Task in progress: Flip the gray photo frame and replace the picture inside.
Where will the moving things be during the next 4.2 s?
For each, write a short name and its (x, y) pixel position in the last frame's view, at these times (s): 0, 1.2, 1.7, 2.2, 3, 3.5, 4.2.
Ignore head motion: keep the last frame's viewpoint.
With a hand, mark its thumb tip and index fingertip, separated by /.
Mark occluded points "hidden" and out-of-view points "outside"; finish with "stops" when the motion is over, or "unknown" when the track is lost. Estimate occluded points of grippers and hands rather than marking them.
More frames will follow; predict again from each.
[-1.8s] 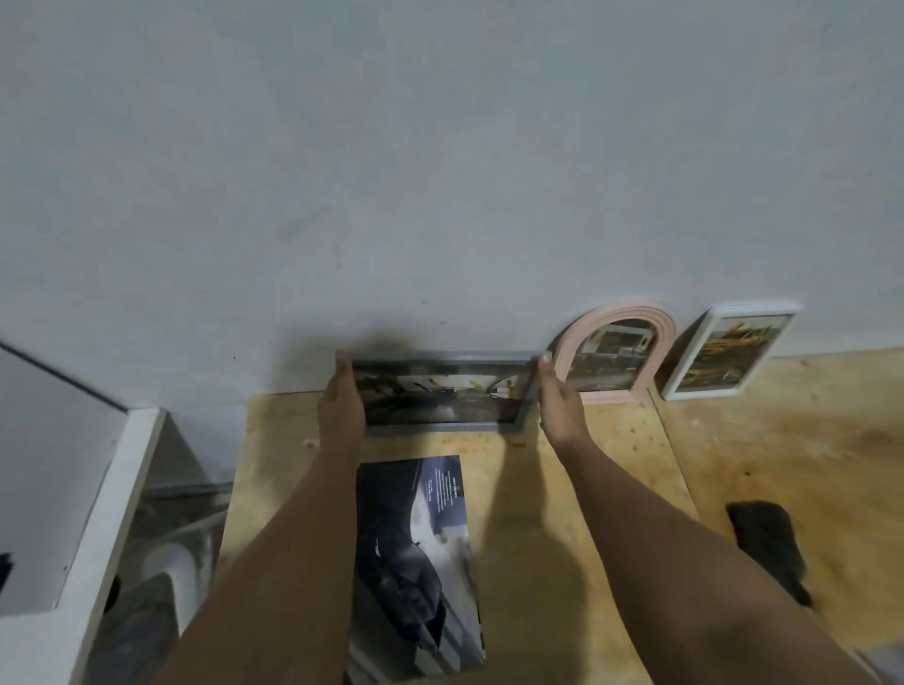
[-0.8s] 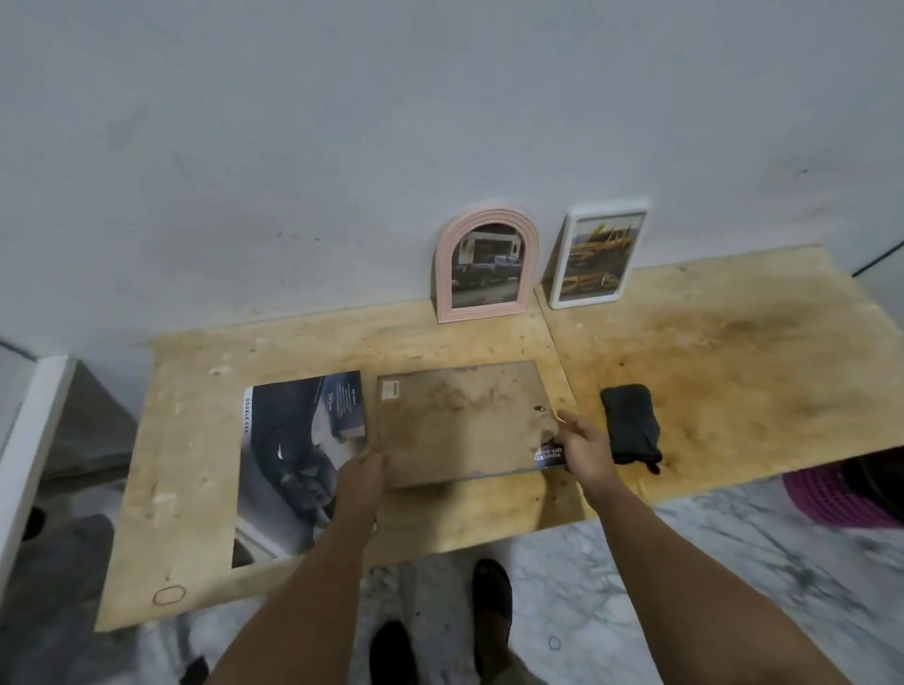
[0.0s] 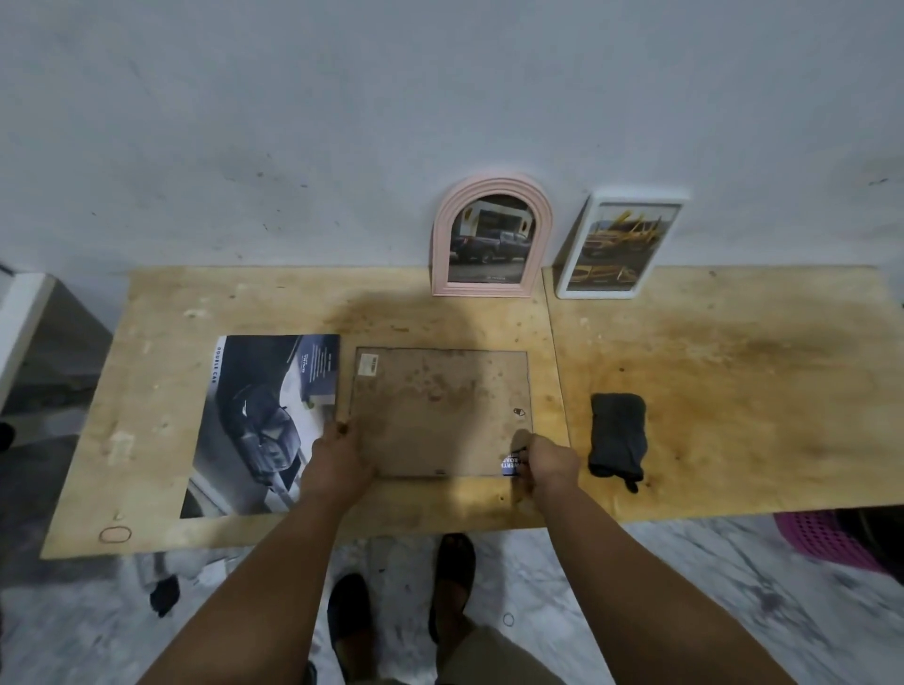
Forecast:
brown backing board: (441, 412) (442, 413) (443, 411) (444, 410) (454, 414) (623, 349) (638, 348)
left hand: (361, 462)/(354, 428) (366, 468)/(352, 428) (362, 475)/(352, 428) (380, 465)/(343, 408) (335, 446)/(340, 438) (343, 436)/(347, 444) (345, 452)/(347, 447)
right hand: (528, 448)/(521, 457) (519, 442)/(520, 447) (523, 442)/(516, 436) (529, 438)/(524, 438) (553, 413)/(539, 407) (710, 374)/(697, 368) (624, 378)/(616, 375)

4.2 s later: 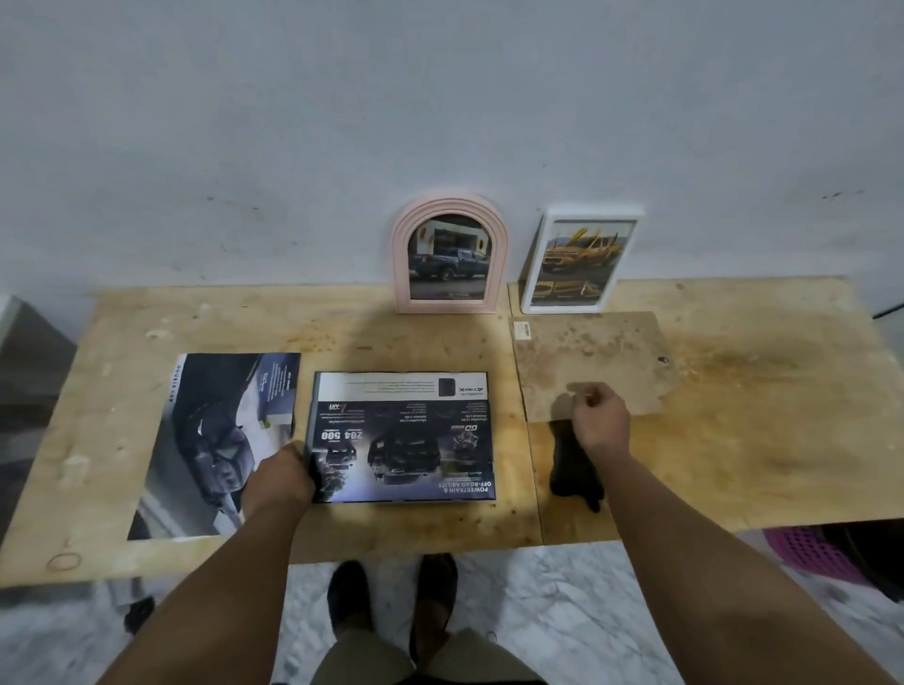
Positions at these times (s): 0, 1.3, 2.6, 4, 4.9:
car advert sheet with white strip: (403, 436) (395, 435) (391, 422) (87, 473) (82, 468)
left hand: (302, 474)/(304, 469) (336, 476)/(311, 432) (298, 421)/(297, 413) (39, 560)/(38, 577) (180, 486)/(141, 446)
right hand: (581, 396)/(574, 392) (460, 440)/(468, 439) (473, 434)/(467, 423) (156, 381)/(162, 365) (255, 373)/(253, 377)

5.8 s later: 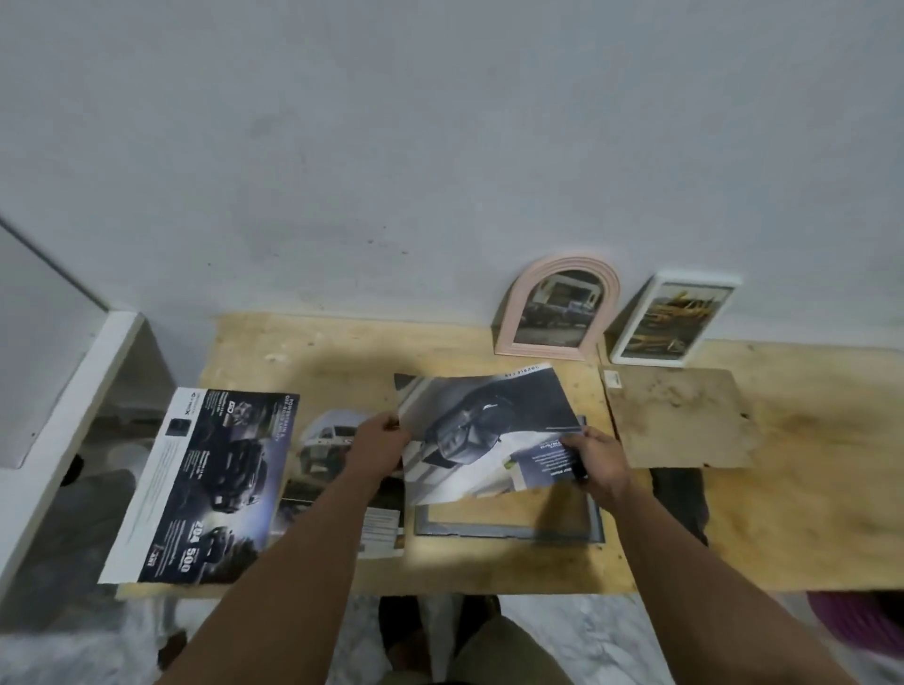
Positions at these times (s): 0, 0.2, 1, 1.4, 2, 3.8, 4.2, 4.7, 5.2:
brown backing board: (679, 417) (679, 417) (679, 417) (679, 417) (679, 417) (674, 419) (625, 427) (528, 450) (509, 468)
Hilux Travo picture sheet: (487, 434) (504, 463) (505, 477) (503, 476) (499, 476) (486, 486) (486, 486) (486, 486) hidden
left hand: (410, 434)/(407, 439) (424, 456)/(427, 450) (440, 482)/(432, 462) (451, 467)/(439, 432) (467, 470)/(453, 432) (543, 416)/(533, 407) (451, 454)/(436, 453) (419, 508)/(415, 519) (437, 524)/(424, 475)
right hand: (562, 441)/(559, 440) (585, 483)/(574, 484) (594, 501)/(599, 483) (569, 477)/(573, 451) (546, 463)/(552, 434) (756, 455)/(744, 449) (716, 470)/(711, 458) (590, 509)/(608, 509) (572, 530)/(590, 528)

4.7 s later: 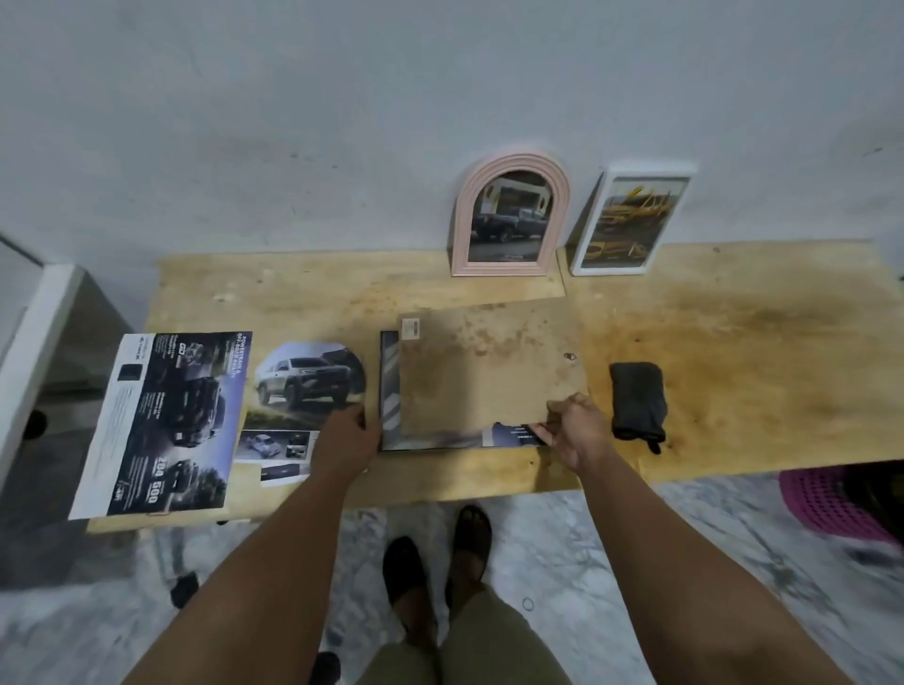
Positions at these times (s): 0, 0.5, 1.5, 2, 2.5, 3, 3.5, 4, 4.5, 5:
brown backing board: (489, 367) (470, 387) stops
left hand: (375, 425)/(372, 436) (395, 439)/(381, 396) (396, 436)/(379, 393) (421, 456)/(416, 394) (432, 456)/(430, 384) (438, 445)/(443, 352) (447, 444)/(439, 356) (457, 412)/(435, 354) (453, 412)/(434, 356) (446, 393)/(430, 351)
right hand: (546, 413)/(561, 410) (529, 434)/(546, 430) (512, 413)/(551, 384) (477, 454)/(489, 379) (462, 414)/(483, 361) (440, 423)/(473, 351) (476, 406)/(522, 345) (483, 405)/(519, 341) (483, 407)/(511, 339) (477, 414)/(494, 351)

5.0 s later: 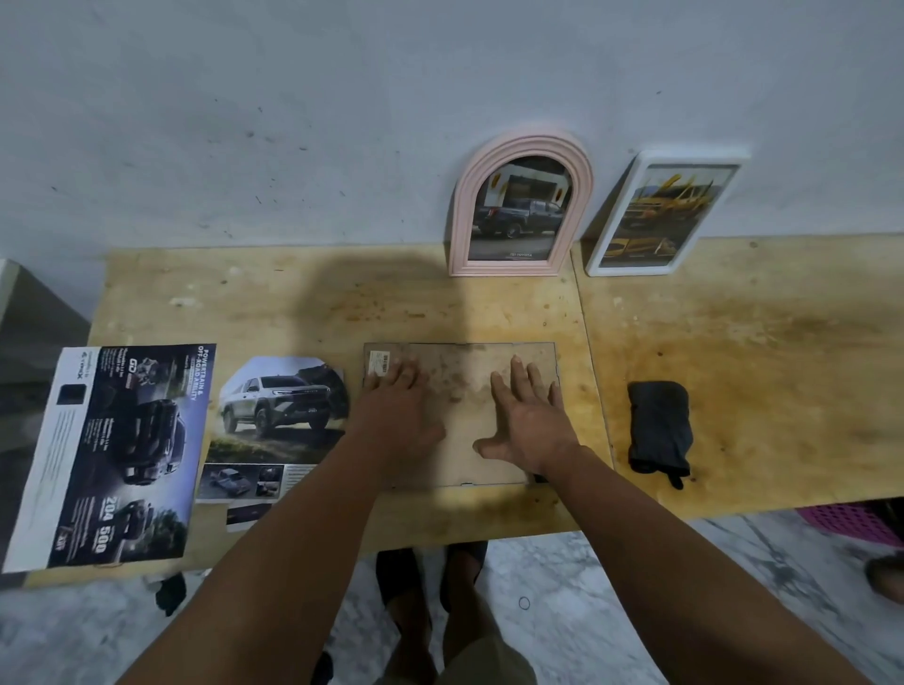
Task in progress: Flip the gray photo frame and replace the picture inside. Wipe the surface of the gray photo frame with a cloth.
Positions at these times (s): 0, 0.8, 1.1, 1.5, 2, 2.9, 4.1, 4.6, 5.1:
gray photo frame: (460, 414) (460, 414) (460, 414) (460, 414) (460, 416) (472, 468) (466, 422) (458, 425) (458, 425)
Hilux Travo picture sheet: hidden hidden hidden hidden hidden (470, 485) (469, 422) (458, 425) (458, 425)
dark gray cloth: (660, 428) (660, 428) (660, 428) (660, 428) (660, 428) (660, 428) (656, 427) (653, 435) (497, 479)
left hand: (441, 420)/(423, 368) (408, 394)/(406, 355) (406, 434)/(398, 381) (401, 456)/(390, 399) (369, 454)/(366, 427) (338, 380)/(343, 396) (356, 417)/(348, 407) (367, 425)/(359, 407) (390, 540)/(383, 488)
right hand: (476, 446)/(497, 369) (415, 439)/(421, 366) (442, 448)/(461, 376) (480, 467)/(507, 402) (544, 428)/(558, 421) (604, 410)/(582, 401) (636, 409)/(680, 422) (635, 409)/(646, 415) (502, 462)/(478, 453)

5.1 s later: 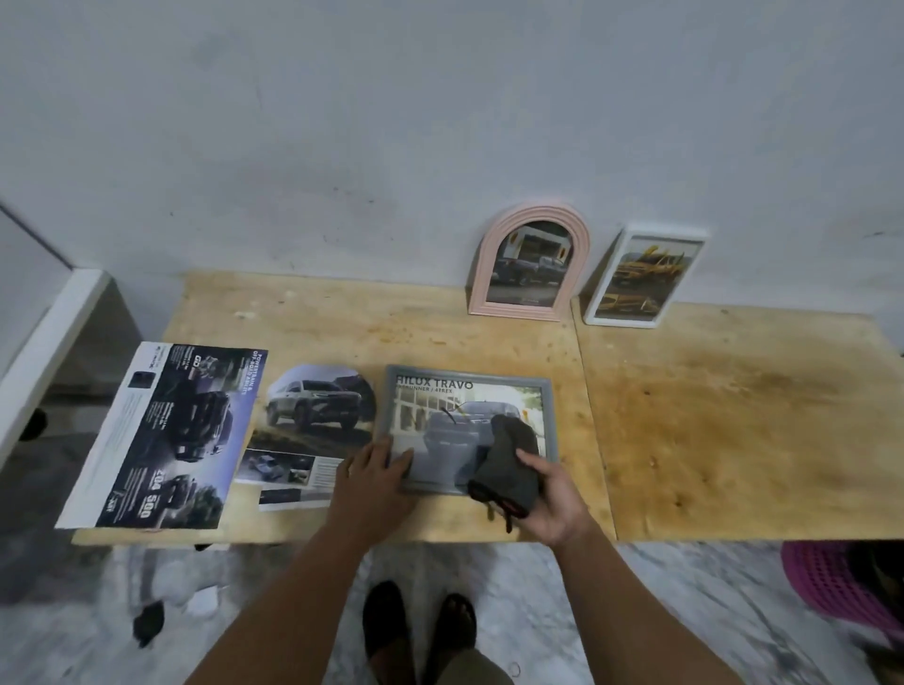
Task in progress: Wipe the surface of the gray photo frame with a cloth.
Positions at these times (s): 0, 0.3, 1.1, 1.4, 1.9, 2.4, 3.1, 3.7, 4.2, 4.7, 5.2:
dark gray cloth: (507, 466) (500, 442) (424, 396) (427, 429) (428, 395) (438, 440) (428, 427) (465, 380) (456, 406) (464, 434) (471, 397)
left hand: (405, 530)/(399, 487) (418, 518)/(409, 470) (440, 467)/(393, 407) (441, 467)/(392, 406) (443, 468)/(393, 404) (442, 467)/(394, 405) (443, 467)/(393, 405) (443, 467)/(405, 405) (443, 467)/(411, 409) stops
right hand: (510, 457)/(489, 453) (496, 451)/(492, 444) (432, 406)/(428, 391) (437, 435)/(429, 425) (429, 391)/(428, 385) (434, 423)/(441, 434) (436, 436)/(431, 429) (474, 380)/(464, 372) (464, 416)/(459, 396) (475, 425)/(461, 426) (478, 411)/(473, 394)

